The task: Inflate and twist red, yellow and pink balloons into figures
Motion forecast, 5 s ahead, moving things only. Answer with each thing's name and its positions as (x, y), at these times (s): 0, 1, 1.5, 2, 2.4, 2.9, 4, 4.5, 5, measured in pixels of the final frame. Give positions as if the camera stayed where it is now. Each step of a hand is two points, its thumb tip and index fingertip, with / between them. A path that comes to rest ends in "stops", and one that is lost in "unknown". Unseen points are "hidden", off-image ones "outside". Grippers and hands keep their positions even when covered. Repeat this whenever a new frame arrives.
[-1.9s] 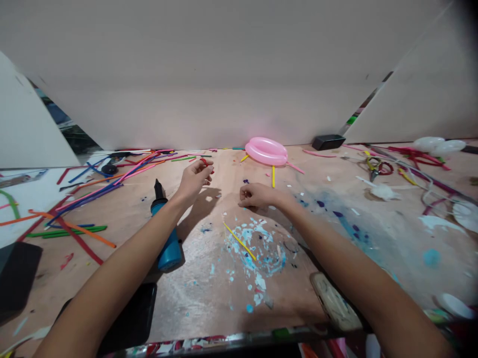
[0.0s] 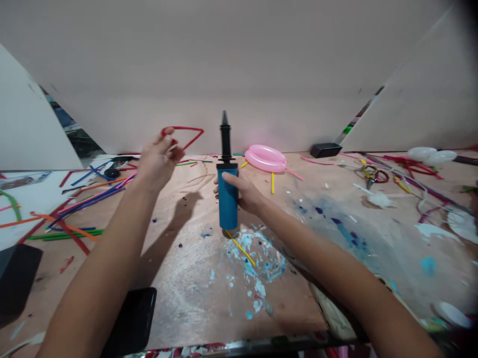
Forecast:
blue and black hand pump: (228, 185) (258, 217) (257, 219) (243, 217) (262, 235) (260, 236) (202, 199) stops
long red balloon: (199, 131) (203, 144) (205, 146) (201, 141) (219, 150) (218, 151) (176, 114) (187, 173) (184, 116)
uninflated yellow balloon: (243, 250) (243, 250) (243, 250) (243, 250) (243, 250) (243, 250) (237, 241) (228, 161) (229, 166)
left hand: (171, 136)/(170, 129) (215, 142)/(225, 148) (215, 147)/(223, 153) (213, 141)/(221, 150) (232, 153)/(237, 165) (233, 152)/(237, 164) (183, 111)/(194, 122) (186, 112)/(197, 120) (191, 113)/(202, 120)
right hand: (222, 177)/(222, 172) (226, 176)/(229, 181) (221, 178)/(228, 188) (213, 175)/(220, 185) (230, 191)/(237, 196) (229, 189)/(240, 193) (240, 237)/(239, 232) (239, 203)/(244, 196) (249, 232)/(248, 216)

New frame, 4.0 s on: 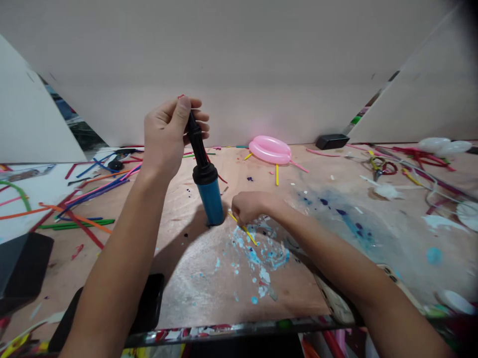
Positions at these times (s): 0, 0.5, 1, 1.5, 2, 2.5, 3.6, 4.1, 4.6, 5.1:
long red balloon: (181, 96) (194, 160) (191, 98) (194, 97) (197, 98) (200, 98) stops
uninflated yellow balloon: (243, 229) (234, 149) (237, 153) stops
left hand: (190, 92)/(200, 105) (193, 93)/(204, 104) (198, 95)/(209, 103) (201, 94)/(212, 103) (202, 94)/(214, 103) (206, 95)/(217, 102) stops
right hand: (245, 227)/(244, 223) (244, 194)/(249, 187) (253, 222)/(252, 207) (253, 231)/(253, 208) (254, 231)/(251, 208) (255, 230)/(251, 208) (257, 222)/(252, 207) (257, 216)/(254, 204) (255, 221)/(253, 205) (253, 230)/(250, 206)

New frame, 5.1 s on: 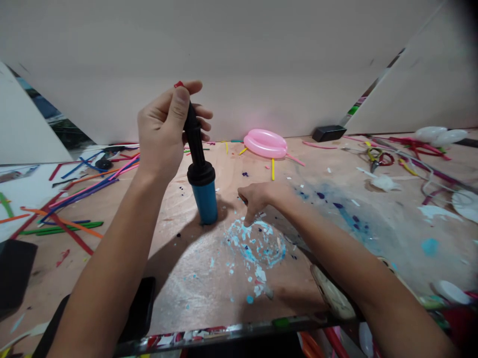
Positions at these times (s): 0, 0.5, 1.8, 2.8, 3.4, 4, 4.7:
blue and black hand pump: (203, 188) (203, 188) (202, 189) (198, 189) (226, 216) (239, 231) (227, 245)
long red balloon: (178, 85) (180, 84) (180, 85) (207, 153) (233, 105) (261, 106) (251, 119)
left hand: (185, 83)/(201, 88) (186, 83)/(200, 88) (187, 82)/(201, 88) (187, 74)/(203, 93) (233, 98)/(250, 117) (277, 136)/(281, 140) (245, 139)/(245, 130)
right hand: (248, 227)/(245, 203) (244, 241)/(235, 206) (248, 232)/(245, 216) (240, 153)/(244, 166) (254, 123)/(257, 109) (273, 127)/(288, 122) (251, 152)/(276, 155)

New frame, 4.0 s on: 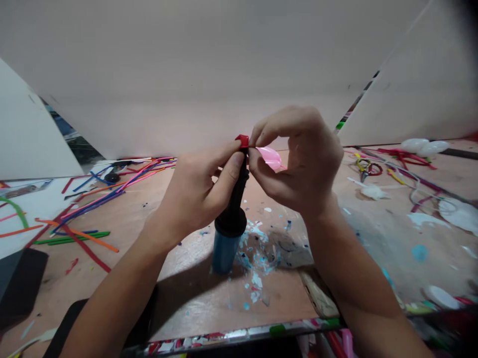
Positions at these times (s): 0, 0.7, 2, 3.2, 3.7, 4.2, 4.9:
blue and black hand pump: (229, 231) (219, 240) (213, 244) stops
long red balloon: (243, 140) (234, 150) (233, 159) (231, 167) (220, 136) (284, 83) (297, 65)
left hand: (253, 161)/(260, 161) (230, 164)/(231, 158) (223, 187)/(223, 175) (228, 187)/(216, 190) (221, 182)/(210, 190) (221, 183)/(213, 194) (221, 184)/(209, 203)
right hand: (253, 152)/(259, 153) (237, 171)/(251, 175) (241, 174)/(258, 193) (240, 187)/(265, 167) (238, 181)/(225, 130) (245, 171)/(234, 181) (238, 174)/(237, 184)

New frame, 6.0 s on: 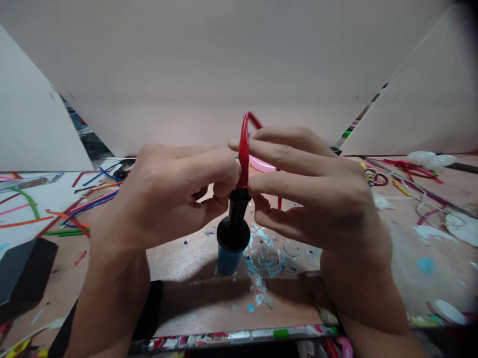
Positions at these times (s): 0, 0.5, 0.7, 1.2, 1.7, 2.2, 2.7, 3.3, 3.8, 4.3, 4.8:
blue and black hand pump: (232, 240) (235, 222) (221, 211) (196, 186) (198, 188) (199, 188) (201, 189) (209, 191) (188, 181) (203, 192) (201, 199)
long red balloon: (249, 117) (240, 124) (225, 136) (169, 122) (178, 122) (182, 122) (188, 123) (175, 137) (179, 188) (175, 184) (166, 188)
left hand: (222, 187)/(217, 203) (244, 146)/(245, 161) (228, 134)/(234, 154) (171, 119)/(184, 131) (179, 119)/(190, 133) (185, 119)/(195, 135) (191, 124)/(199, 132) (177, 131)/(185, 140) (136, 136)/(147, 142) (153, 143)/(152, 152) (150, 145)/(145, 150)
right hand: (258, 191)/(249, 200) (243, 186)/(240, 180) (252, 156)/(247, 149) (244, 204)/(244, 196) (249, 201)/(244, 187) (249, 202)/(245, 187) (241, 213)/(245, 191) (224, 181)/(214, 191) (202, 200)/(207, 195) (222, 225)/(225, 212) (229, 252)/(206, 224)

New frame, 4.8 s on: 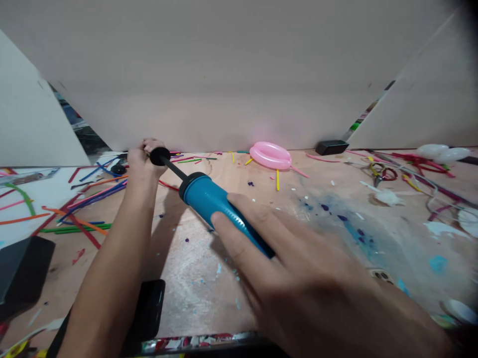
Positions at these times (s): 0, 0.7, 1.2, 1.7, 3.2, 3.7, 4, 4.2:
blue and black hand pump: (203, 196) (202, 198) (186, 182) (233, 161) (228, 176) (200, 171) (213, 183) (211, 183)
long red balloon: (165, 184) (173, 178) (151, 172) (122, 167) (114, 143) (86, 111) (98, 135) hidden
left hand: (147, 138)/(141, 143) (156, 135)/(149, 141) (105, 117)/(101, 126) (152, 143)/(149, 147) (151, 152)/(157, 158) (144, 139)/(153, 143) (140, 154)/(147, 157) unknown
right hand: (237, 259)/(210, 225) (226, 286)/(216, 289) (256, 244)/(215, 268) (287, 144)/(281, 154) (258, 177)/(240, 170) (225, 176)/(214, 168) (241, 182)/(227, 178) (236, 184)/(223, 180)

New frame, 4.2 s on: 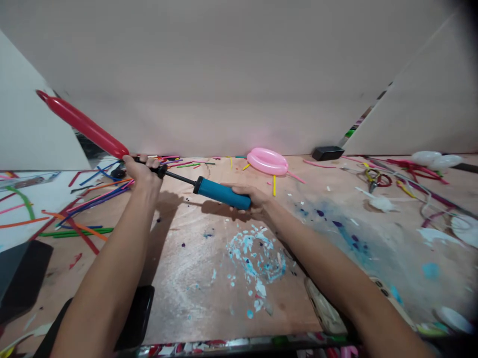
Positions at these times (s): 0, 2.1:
blue and black hand pump: (208, 188) (180, 238)
right hand: (232, 189)/(220, 185) (165, 262)/(174, 257)

